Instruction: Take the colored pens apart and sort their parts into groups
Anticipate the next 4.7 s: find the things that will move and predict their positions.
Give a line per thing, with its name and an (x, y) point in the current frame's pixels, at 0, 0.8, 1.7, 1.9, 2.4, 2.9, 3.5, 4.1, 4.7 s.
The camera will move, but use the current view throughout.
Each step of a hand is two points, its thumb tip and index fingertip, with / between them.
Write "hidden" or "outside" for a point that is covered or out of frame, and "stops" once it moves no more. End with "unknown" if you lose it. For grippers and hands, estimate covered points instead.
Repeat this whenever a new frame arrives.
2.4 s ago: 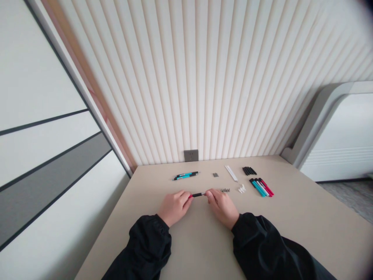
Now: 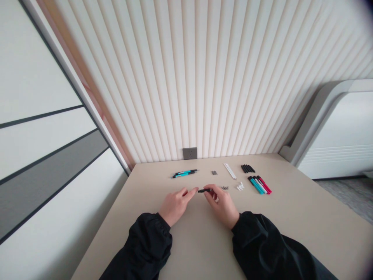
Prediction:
black pen grip section: (205, 191) (217, 191) (216, 192) (218, 190) hidden hidden hidden hidden hidden
white ink refill: hidden (197, 189) (199, 190) (197, 188) (196, 190) (197, 190) (202, 195) (204, 195) (234, 165)
small metal spring: hidden (203, 188) (206, 188) (207, 185) (220, 167) (217, 172) stops
left hand: (186, 196)/(197, 189) (187, 196)/(191, 195) (188, 196)/(192, 194) (187, 195)/(191, 194) (188, 195)/(192, 195) (189, 195)/(192, 197) (189, 198)/(196, 195) (192, 197)/(199, 192) (196, 199)/(199, 197)
right hand: (207, 193)/(205, 190) (214, 188)/(210, 185) (210, 188)/(210, 190) (212, 186)/(212, 189) (223, 166)/(224, 167) (223, 173)/(223, 173) (216, 186)/(208, 184) (212, 195)/(213, 197) (241, 171)/(242, 175)

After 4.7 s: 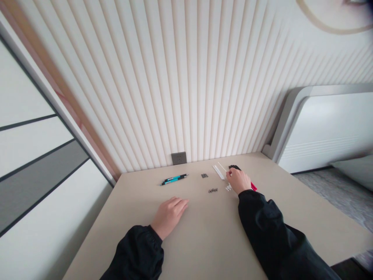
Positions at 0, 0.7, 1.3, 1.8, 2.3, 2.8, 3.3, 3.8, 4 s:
right hand: (229, 172)/(230, 177) (226, 176)/(227, 179) (229, 176)/(226, 175) (229, 179)/(224, 175) (228, 178)/(223, 177) (227, 180)/(222, 177) (220, 175)/(223, 177) stops

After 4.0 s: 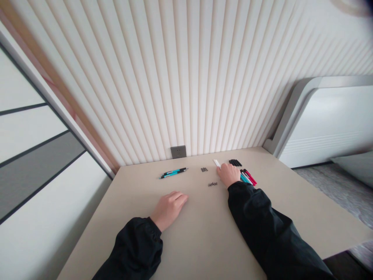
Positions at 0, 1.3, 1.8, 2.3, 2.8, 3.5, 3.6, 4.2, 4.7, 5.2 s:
silver pen tip: hidden hidden hidden (192, 198) (191, 198) (191, 197) (192, 194) (220, 176) (217, 182) (217, 182)
right hand: (219, 167)/(223, 171) (192, 195)/(186, 182) (195, 193)/(195, 205) (193, 198)/(190, 202) (192, 198)/(191, 203) (193, 198)/(188, 197) (193, 196)/(190, 194) (222, 175)/(220, 176) (219, 182)/(216, 181) (205, 194)/(199, 188)

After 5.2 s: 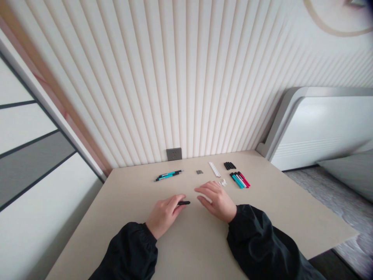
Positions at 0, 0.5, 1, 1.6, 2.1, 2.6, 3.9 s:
red pen barrel: hidden hidden hidden (173, 196) (176, 196) (189, 193) (246, 177)
black pen grip section: (184, 203) (197, 185) (238, 163) (235, 165) stops
left hand: (183, 206)/(186, 199) (180, 201)/(181, 194) (175, 196)/(179, 184) (178, 196)/(179, 187) (174, 191)/(174, 191) (185, 199)/(187, 199) (187, 200)/(187, 206)
right hand: (201, 197)/(196, 191) (204, 189)/(198, 184) (241, 165)/(240, 165) (240, 165)/(238, 165) (181, 205)/(179, 196) (193, 191)/(190, 188) (247, 172)/(246, 175)

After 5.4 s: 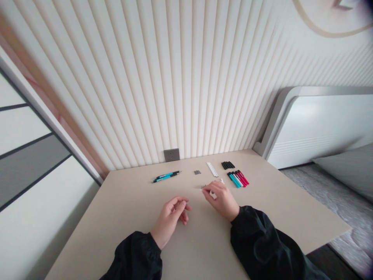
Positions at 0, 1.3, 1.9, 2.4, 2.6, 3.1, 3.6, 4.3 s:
small white clicker piece: (211, 192) (224, 181) stops
turquoise pen with black grip: (166, 178) (166, 180) (168, 179) (183, 194) (186, 197) (185, 206) (182, 206) (180, 206)
left hand: (187, 202)/(189, 203) (155, 189)/(159, 184) (153, 185)/(158, 182) (169, 197)/(174, 192) (176, 200)/(178, 197) (186, 212)/(191, 208) (184, 209)/(187, 206) (184, 209)/(185, 205)
right hand: (206, 191)/(204, 194) (228, 180)/(227, 185) (223, 179)/(219, 178) (193, 192)/(193, 201) (197, 192)/(195, 202) (189, 201)/(191, 215) (192, 196)/(194, 213) (188, 203)/(188, 211)

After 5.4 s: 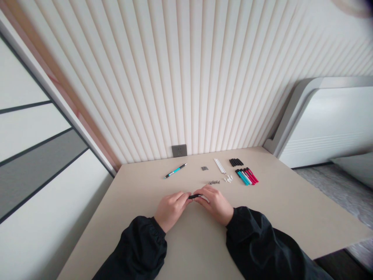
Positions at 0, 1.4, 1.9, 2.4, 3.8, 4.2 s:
silver pen tip: (201, 195) (202, 196) (208, 224) (206, 220) (207, 186) hidden
right hand: (197, 199)/(194, 196) (198, 200)/(196, 193) (200, 192)/(197, 193) (205, 222)/(206, 218) (209, 187)/(205, 186) (206, 190)/(202, 189)

